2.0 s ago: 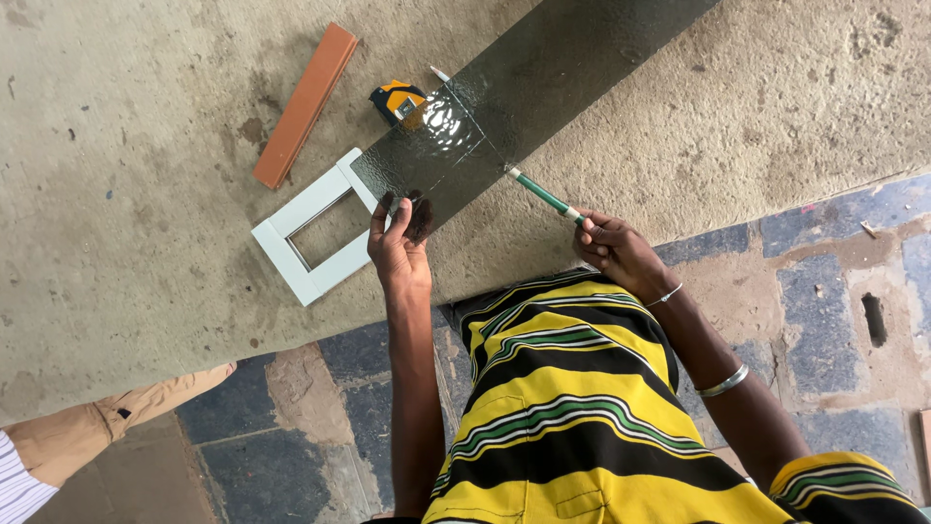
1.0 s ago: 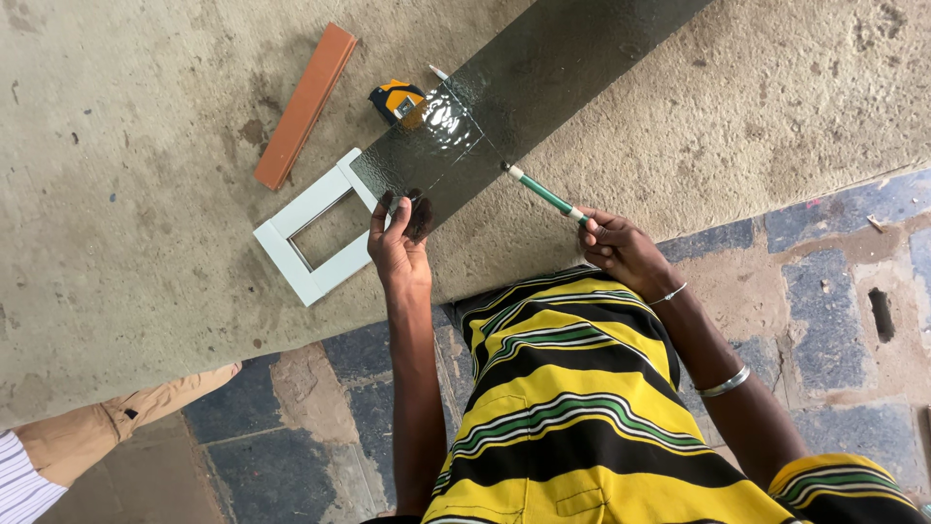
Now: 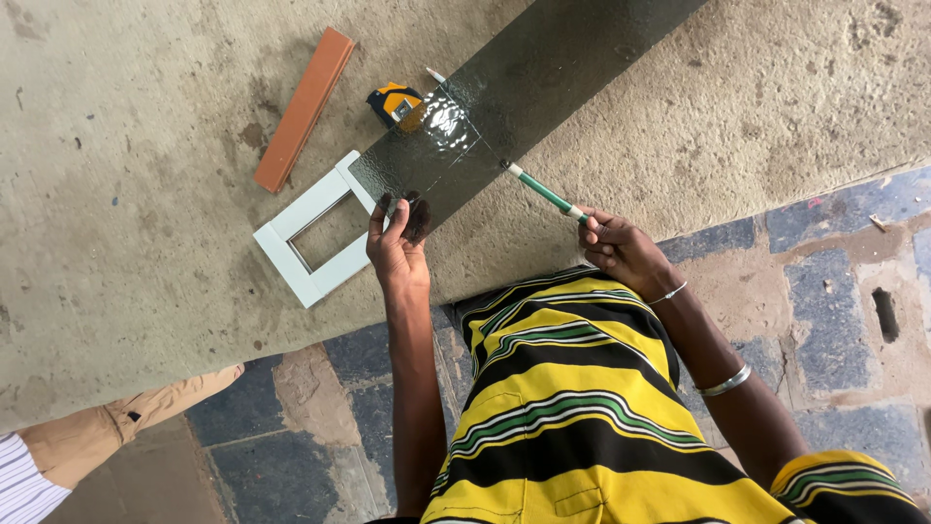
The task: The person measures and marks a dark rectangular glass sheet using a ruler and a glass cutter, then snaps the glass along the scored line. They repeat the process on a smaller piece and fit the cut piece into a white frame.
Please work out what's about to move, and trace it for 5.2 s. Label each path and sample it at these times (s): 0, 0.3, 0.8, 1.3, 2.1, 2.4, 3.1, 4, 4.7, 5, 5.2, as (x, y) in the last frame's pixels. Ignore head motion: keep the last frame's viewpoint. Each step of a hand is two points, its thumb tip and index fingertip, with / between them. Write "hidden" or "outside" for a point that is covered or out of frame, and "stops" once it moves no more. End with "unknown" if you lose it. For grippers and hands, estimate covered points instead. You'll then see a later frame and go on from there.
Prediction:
long dark glass sheet: (532, 82) (534, 81) (539, 80) (535, 81) (534, 82) (536, 81) (538, 82) (539, 82) (538, 85) (543, 84) (554, 89)
green glass cutter: (545, 192) (543, 189) (531, 176) (531, 178) (534, 177) (535, 180) (533, 183) (533, 182) (539, 181) (546, 189) (615, 173)
left hand: (402, 205)/(389, 194) (406, 203)/(393, 193) (408, 207)/(398, 198) (405, 207)/(394, 197) (406, 207)/(395, 195) (406, 208)/(395, 197) (407, 209)/(396, 197) (408, 210)/(397, 199) (407, 208)/(395, 197) (411, 211)/(399, 201) (421, 228)/(409, 215)
right hand: (590, 222)/(570, 211) (586, 219)/(565, 207) (572, 199)/(552, 191) (572, 204)/(552, 194) (574, 204)/(554, 196) (578, 210)/(556, 198) (573, 209)/(554, 202) (576, 214)/(555, 200) (580, 212)/(559, 200) (592, 215)/(570, 205) (656, 205)/(638, 196)

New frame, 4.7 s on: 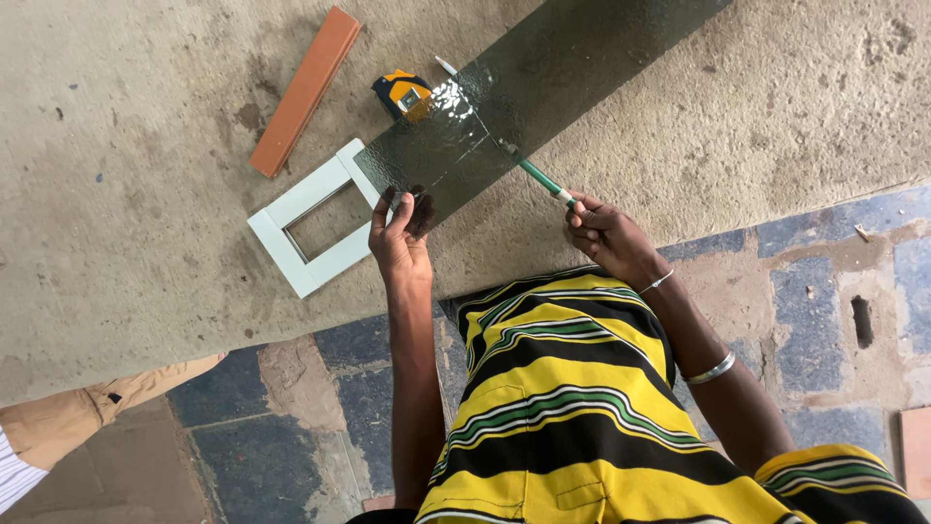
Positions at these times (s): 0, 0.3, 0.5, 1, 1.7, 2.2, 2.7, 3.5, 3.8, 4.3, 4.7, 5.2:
long dark glass sheet: (544, 79) (550, 78) (560, 84) (559, 112) (531, 167) (525, 161) (485, 173) (414, 160) (413, 157) (392, 131) (403, 111) (464, 98)
small dark glass piece: hidden hidden hidden hidden hidden hidden hidden hidden hidden (431, 331) (401, 335) (388, 279)
green glass cutter: (540, 176) (547, 184) (618, 172) (586, 61) (479, 127) (465, 128) (457, 124) (388, 139) (387, 138) (378, 136) (414, 113) outside
left hand: (406, 199)/(393, 187) (410, 202)/(397, 191) (419, 220)/(406, 206) (409, 291)/(406, 279) (400, 323)/(425, 330) (400, 326)/(428, 329) (407, 349)/(430, 341) (429, 353)/(432, 351) (439, 350)/(444, 343) (421, 378)/(426, 358) (385, 380)/(404, 369) (356, 319)/(373, 303)
right hand: (580, 209)/(560, 197) (592, 213)/(570, 202) (656, 205)/(638, 195) (602, 105)/(596, 86) (504, 170)/(484, 149) (496, 172)/(476, 151) (481, 166)/(458, 151) (386, 161)/(366, 156) (385, 157)/(366, 152) (385, 155)/(366, 149) (427, 134)/(412, 126) (579, 62)/(571, 32)

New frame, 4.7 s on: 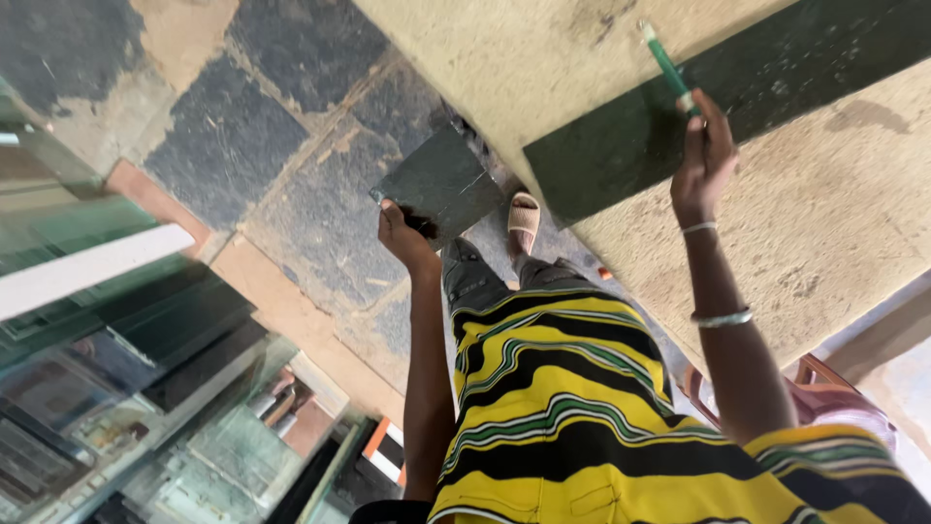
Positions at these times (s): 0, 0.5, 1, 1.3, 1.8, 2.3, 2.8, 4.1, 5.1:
long dark glass sheet: (735, 90) (740, 135) (763, 208) (765, 214) (763, 222) (784, 212) (862, 205) stops
small dark glass piece: (438, 188) (482, 137) (534, 135) (544, 137) (562, 141) (555, 142) (566, 160) (624, 133) (625, 142)
green glass cutter: (668, 68) (841, 171) (825, 258) stops
left hand: (382, 200)/(407, 212) (429, 131)/(451, 137) (493, 123)/(500, 126) (505, 138)/(513, 139) (525, 161)/(524, 151) (529, 188)/(520, 164) (540, 204)/(537, 191) (596, 204)/(629, 126) (599, 202)/(629, 127)
right hand: (699, 121)/(698, 96) (807, 227)/(834, 207) (707, 265)/(749, 259) (599, 271)/(635, 243) (616, 274)/(658, 244) (682, 249)/(721, 219) (628, 216)/(673, 204) (640, 145)/(674, 112) (644, 198)/(663, 174)

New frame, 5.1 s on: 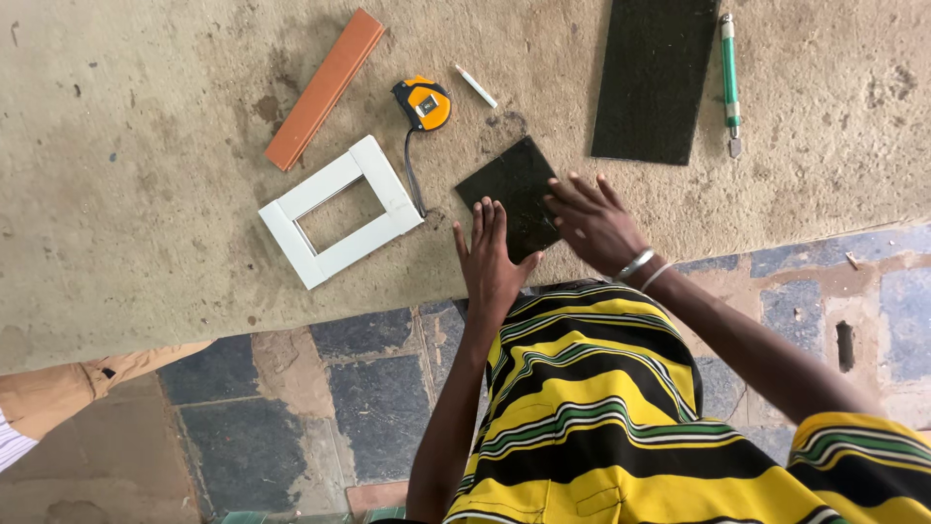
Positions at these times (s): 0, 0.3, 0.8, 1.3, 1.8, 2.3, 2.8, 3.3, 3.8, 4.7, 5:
small dark glass piece: (515, 198) (530, 183) (528, 177) (529, 173) (526, 162) stops
orange-brown ruler strip: (324, 89) (324, 89) (324, 89) (312, 68) (504, 208) (528, 204) (521, 187) (515, 186) stops
left hand: (541, 255)/(496, 203) (541, 243)/(506, 180) (393, 100)/(384, 83) (330, 71)/(301, 40) (516, 225)/(518, 167) (522, 223)/(539, 184) (547, 239)/(526, 151) stops
right hand: (558, 224)/(549, 198) (572, 243)/(574, 196) (571, 239)/(577, 198) (576, 224)/(581, 192) (602, 194)/(597, 174) (560, 260)/(568, 248) (555, 248)/(567, 234) (554, 281)/(561, 217) stops

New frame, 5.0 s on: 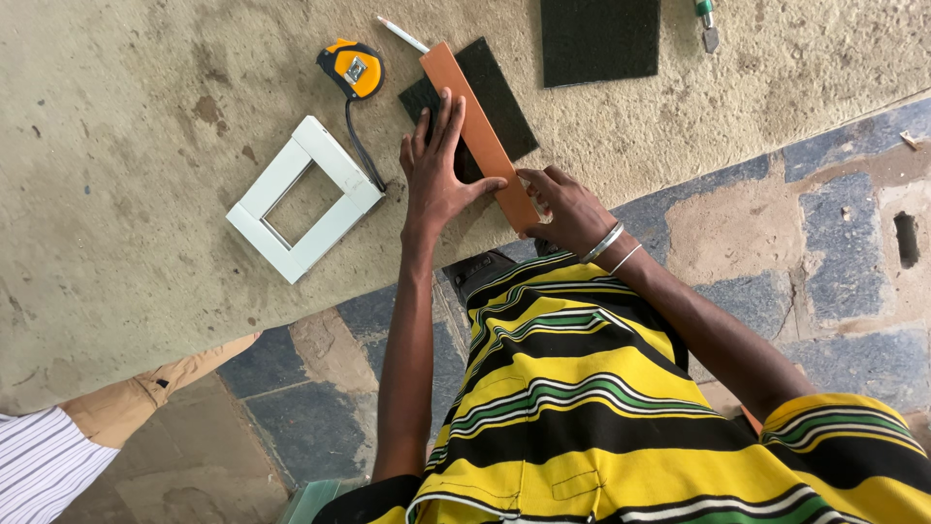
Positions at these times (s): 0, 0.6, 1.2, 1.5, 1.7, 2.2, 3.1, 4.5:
green glass cutter: (706, 13) (706, 13) (706, 13) (721, 14) (703, 9) (688, 11) (499, 77) (508, 99)
right hand: (525, 239)/(519, 169) (525, 239)/(519, 171) (563, 165)/(571, 108) (696, 12)/outside (704, 24)/(714, 8) (680, 23)/(685, 17) (489, 70)/(500, 69) (499, 91)/(484, 69)

